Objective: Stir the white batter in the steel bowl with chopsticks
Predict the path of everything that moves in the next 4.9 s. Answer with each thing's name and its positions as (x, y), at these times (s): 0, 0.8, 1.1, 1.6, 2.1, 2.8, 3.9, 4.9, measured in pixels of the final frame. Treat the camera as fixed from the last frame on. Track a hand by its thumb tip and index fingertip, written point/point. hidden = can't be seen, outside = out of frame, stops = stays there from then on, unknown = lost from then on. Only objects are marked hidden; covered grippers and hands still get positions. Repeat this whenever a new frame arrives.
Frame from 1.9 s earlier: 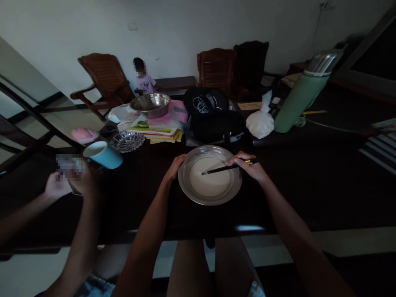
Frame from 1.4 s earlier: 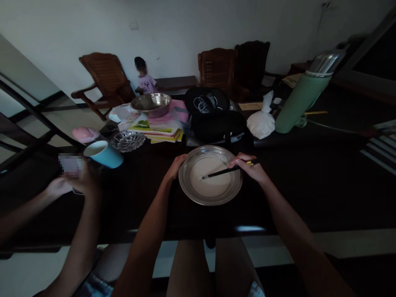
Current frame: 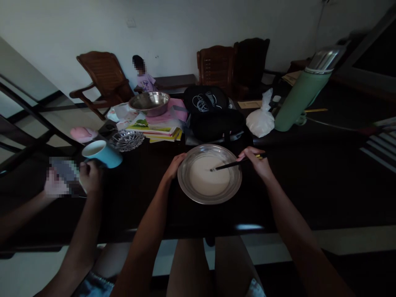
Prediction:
black chopsticks with gold bands: (238, 163) (234, 170) (236, 162) (234, 163) (231, 165) (238, 164) stops
right hand: (243, 150)/(238, 158) (238, 156)/(234, 164) (241, 151)/(237, 158) (240, 153)/(236, 159) (235, 156)/(231, 162) (244, 150)/(239, 159) stops

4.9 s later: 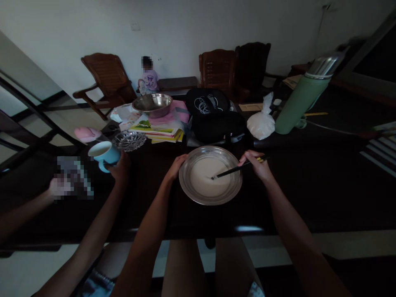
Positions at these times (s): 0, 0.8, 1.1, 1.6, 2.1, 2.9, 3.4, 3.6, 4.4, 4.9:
black chopsticks with gold bands: (238, 168) (231, 168) (239, 171) (240, 171) (238, 169) (230, 170) (230, 170) (234, 167) (232, 170) (233, 170)
right hand: (243, 153)/(239, 162) (236, 159)/(232, 165) (242, 155)/(239, 164) (244, 154)/(240, 164) (243, 154)/(239, 163) (235, 160)/(232, 167) (236, 159)/(232, 166) (240, 155)/(236, 163) stops

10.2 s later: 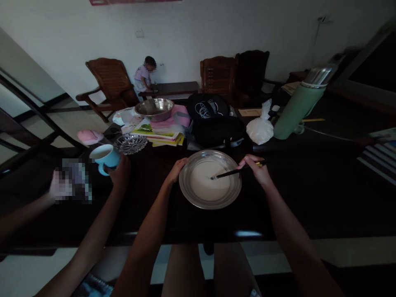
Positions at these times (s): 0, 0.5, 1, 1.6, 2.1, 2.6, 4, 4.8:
right hand: (243, 157)/(238, 166) (243, 157)/(239, 166) (241, 158)/(237, 166) (244, 157)/(240, 166) (243, 157)/(239, 166) (243, 158)/(239, 167) (237, 163)/(232, 170) (238, 164)/(235, 172)

